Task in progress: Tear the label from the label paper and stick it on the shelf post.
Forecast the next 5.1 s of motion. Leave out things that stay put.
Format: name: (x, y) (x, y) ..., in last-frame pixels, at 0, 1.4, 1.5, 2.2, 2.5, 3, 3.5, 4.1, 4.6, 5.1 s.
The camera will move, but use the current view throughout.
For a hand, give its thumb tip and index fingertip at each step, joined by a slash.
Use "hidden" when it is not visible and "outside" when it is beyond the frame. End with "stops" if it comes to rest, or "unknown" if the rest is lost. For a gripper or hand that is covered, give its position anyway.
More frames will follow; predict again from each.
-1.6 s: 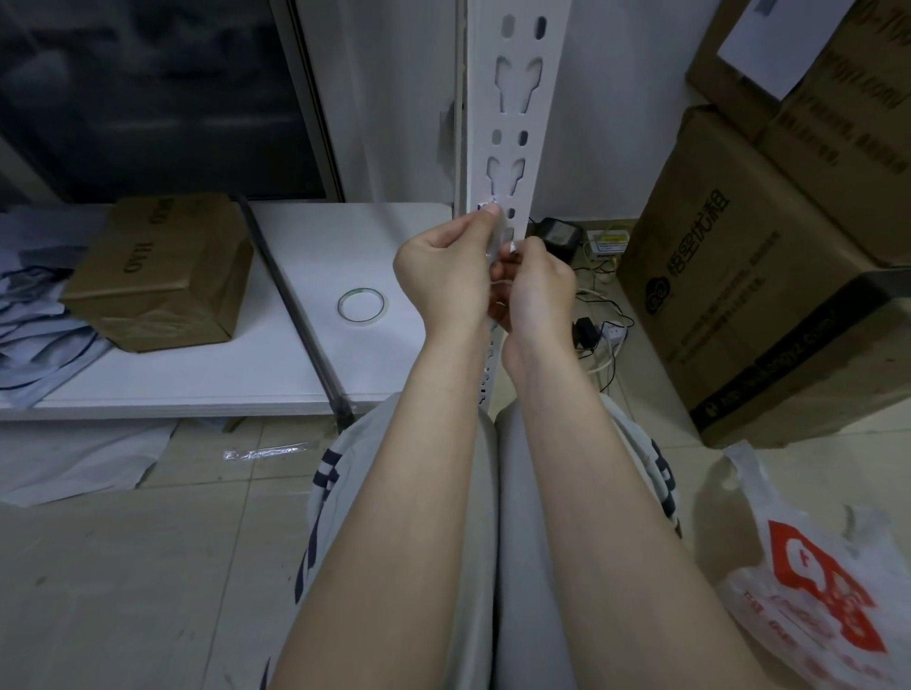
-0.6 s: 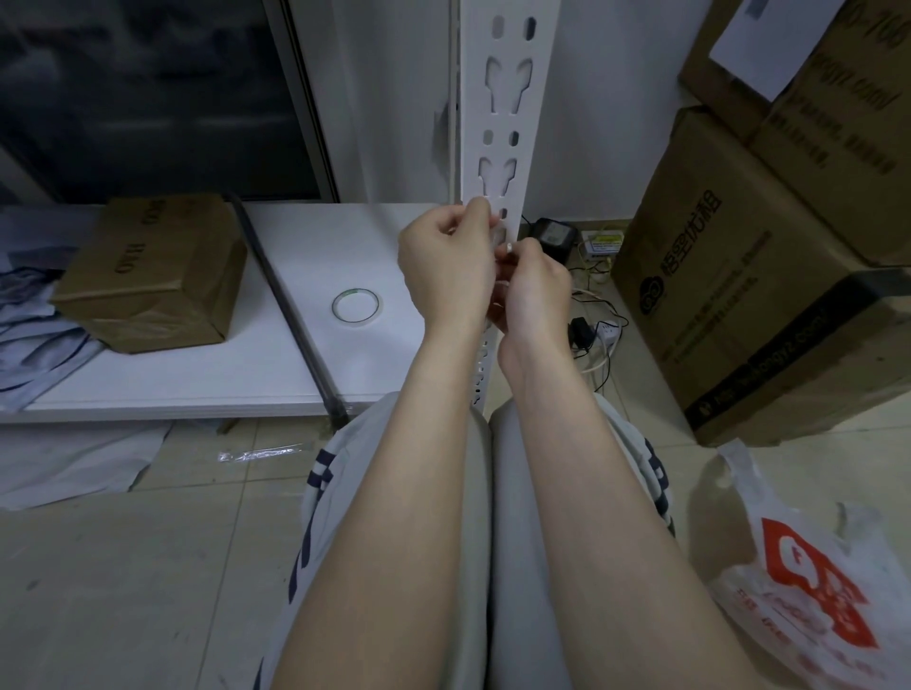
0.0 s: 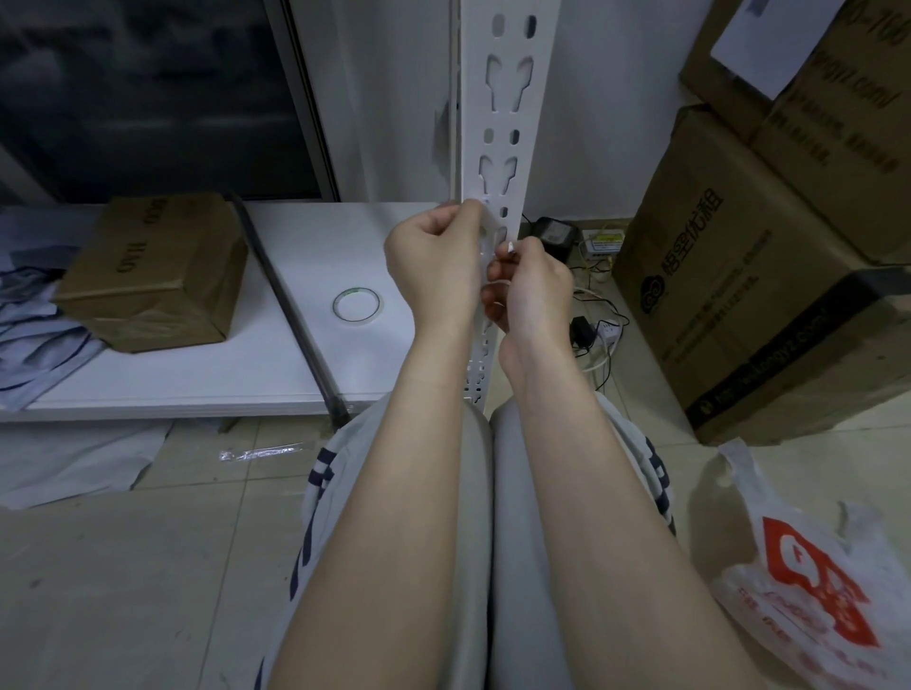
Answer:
small white tape backing strip: hidden (478, 210) (477, 209) (476, 211) (476, 211) (479, 211) (478, 211) (480, 212) (475, 221) (463, 230)
left hand: (474, 216)/(483, 244) (460, 207)/(459, 215) (463, 205)/(457, 216) (469, 211)/(480, 215) (467, 218)/(477, 230) (468, 213)/(477, 224) (467, 215)/(477, 225) (466, 216)/(472, 224) (464, 222)/(469, 233) (455, 235)/(468, 235)

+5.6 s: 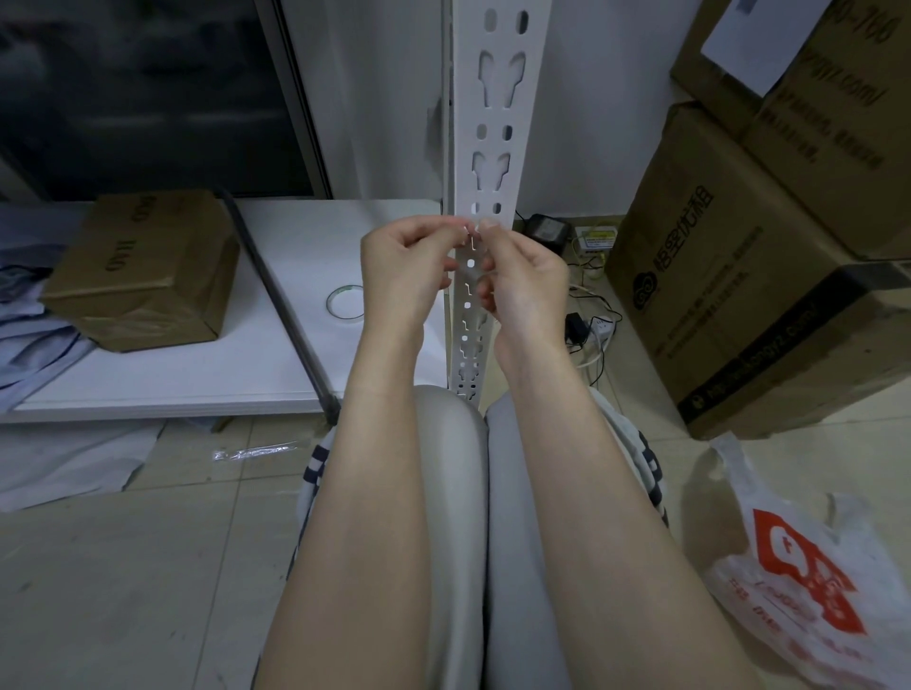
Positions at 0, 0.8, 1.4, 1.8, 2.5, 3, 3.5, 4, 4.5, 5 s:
small white tape backing strip: (468, 228) (467, 221) (465, 216) (469, 216) (464, 220) (461, 222) (458, 217) (456, 211) stops
left hand: (461, 234)/(472, 226) (443, 226)/(451, 213) (454, 223)/(462, 214) (461, 222)/(451, 211) (456, 224)/(453, 216) (449, 222)/(452, 210) (462, 218)/(468, 211) (443, 217)/(458, 213) (440, 216)/(455, 212) (439, 201)/(437, 222)
right hand: (480, 233)/(468, 239) (462, 240)/(446, 216) (477, 229)/(465, 219) (473, 226)/(469, 222) (465, 234)/(460, 243) (461, 230)/(462, 227) (473, 226)/(471, 224) (464, 231)/(456, 213) (459, 233)/(454, 205) (456, 230)/(453, 207)

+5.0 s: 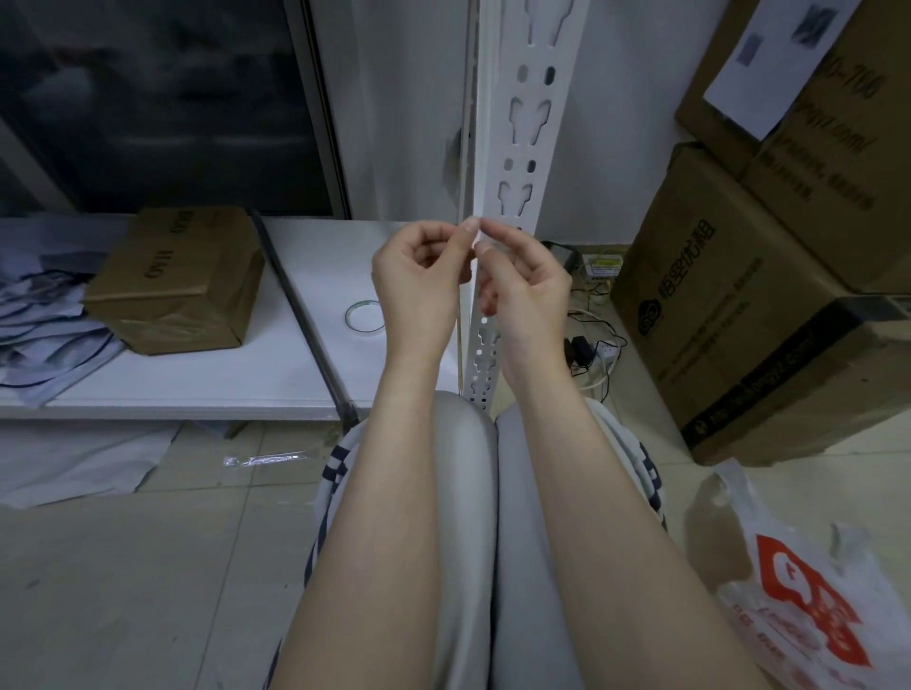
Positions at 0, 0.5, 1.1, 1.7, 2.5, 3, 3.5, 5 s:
white label sheet with blue-bordered stickers: hidden outside outside outside outside outside outside (412, 280)
small white tape backing strip: (477, 236) (390, 118) outside hidden hidden hidden hidden hidden
left hand: (469, 224)/(464, 243) (382, 123)/(381, 106) outside outside outside outside outside (432, 327)/(445, 315)
right hand: (482, 250)/(480, 230) (411, 126)/(392, 114) unknown

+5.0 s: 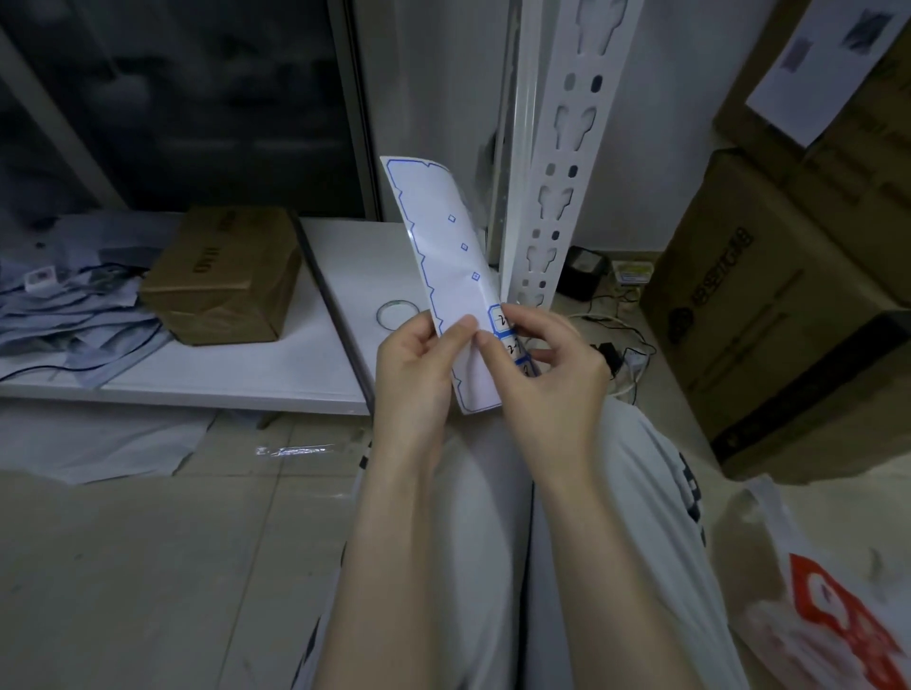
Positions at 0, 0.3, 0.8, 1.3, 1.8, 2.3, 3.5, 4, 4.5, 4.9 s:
white label sheet with blue-bordered stickers: (453, 277) (454, 272) (445, 279) (442, 285) (456, 298) (458, 309) (507, 207) outside outside outside
blue-bordered label marked 2-6: (498, 319) (494, 323) (498, 325) (503, 328) (507, 330) (520, 329) (569, 237) outside outside outside
left hand: (469, 325)/(481, 313) (470, 321)/(486, 323) (473, 324)/(489, 324) (470, 321)/(486, 323) (461, 325)/(478, 320) (449, 329)/(467, 324) (485, 243)/(461, 155) unknown
right hand: (484, 330)/(500, 305) (481, 333)/(493, 309) (493, 331)/(488, 315) (495, 329)/(490, 315) (512, 328)/(504, 328) (526, 325)/(517, 325) (591, 230)/(590, 212) outside outside outside

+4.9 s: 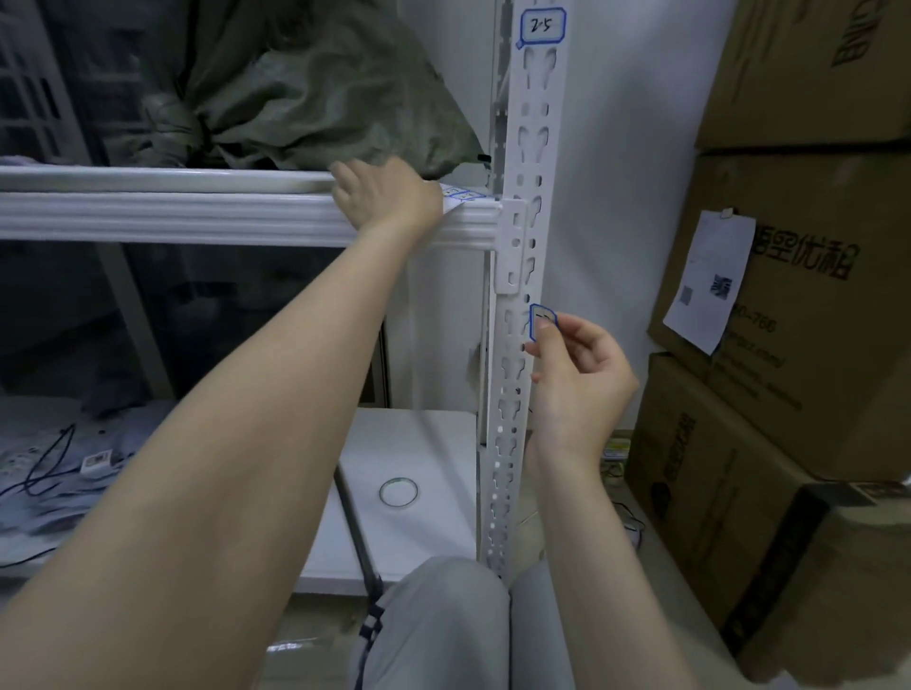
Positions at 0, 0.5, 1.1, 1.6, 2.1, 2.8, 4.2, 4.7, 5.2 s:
white label sheet with blue-bordered stickers: (455, 195) (413, 201) hidden hidden hidden hidden hidden hidden hidden
blue-bordered label marked 2-6: (542, 322) (549, 379) (526, 456) (512, 443) (505, 429) stops
left hand: (419, 185)/(394, 186) (465, 267)/(444, 257) (520, 466)/(523, 470) (497, 445)/(501, 451) (489, 428)/(493, 433) (494, 428)/(497, 434) stops
right hand: (542, 322)/(547, 320) (560, 380)/(560, 381) (534, 464)/(531, 460) (519, 452)/(516, 450) (518, 434)/(513, 434) (519, 432)/(519, 433) stops

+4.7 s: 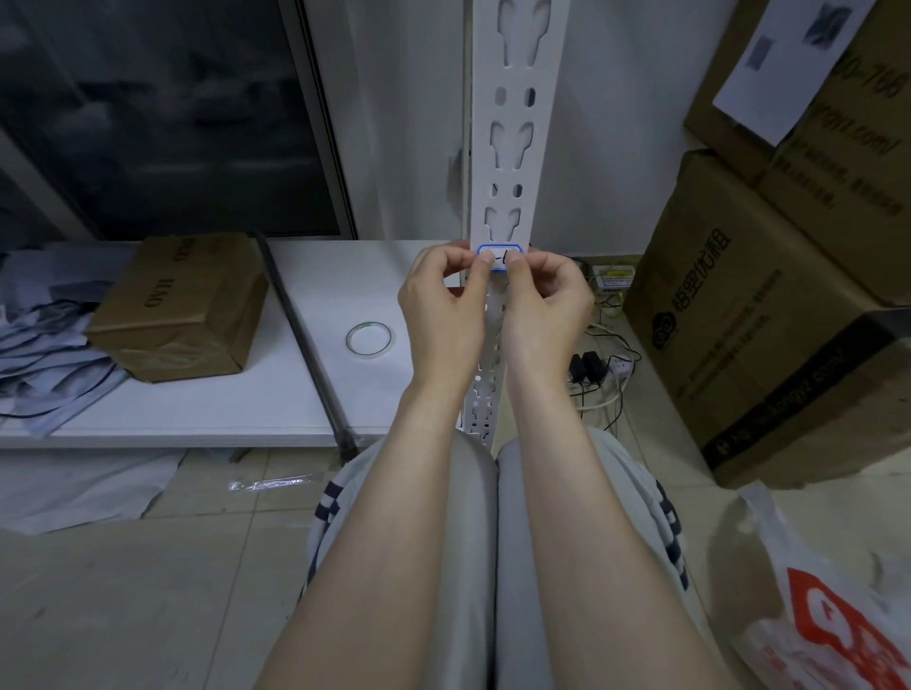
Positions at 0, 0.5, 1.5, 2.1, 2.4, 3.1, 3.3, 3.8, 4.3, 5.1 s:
left hand: (478, 251)/(481, 264) (482, 250)/(481, 265) (488, 247)/(478, 269) (478, 245)/(495, 261) (479, 245)/(492, 261) (475, 245)/(486, 271) (476, 245)/(485, 275) (495, 263)/(492, 261) (499, 275)/(486, 262) (509, 259)/(493, 261)
right hand: (510, 255)/(515, 263) (511, 254)/(515, 263) (511, 260)/(525, 260) (507, 246)/(497, 256) (506, 241)/(499, 256) (513, 243)/(496, 256) (517, 244)/(502, 274) (517, 248)/(488, 261) (524, 241)/(488, 265) (528, 245)/(490, 261)

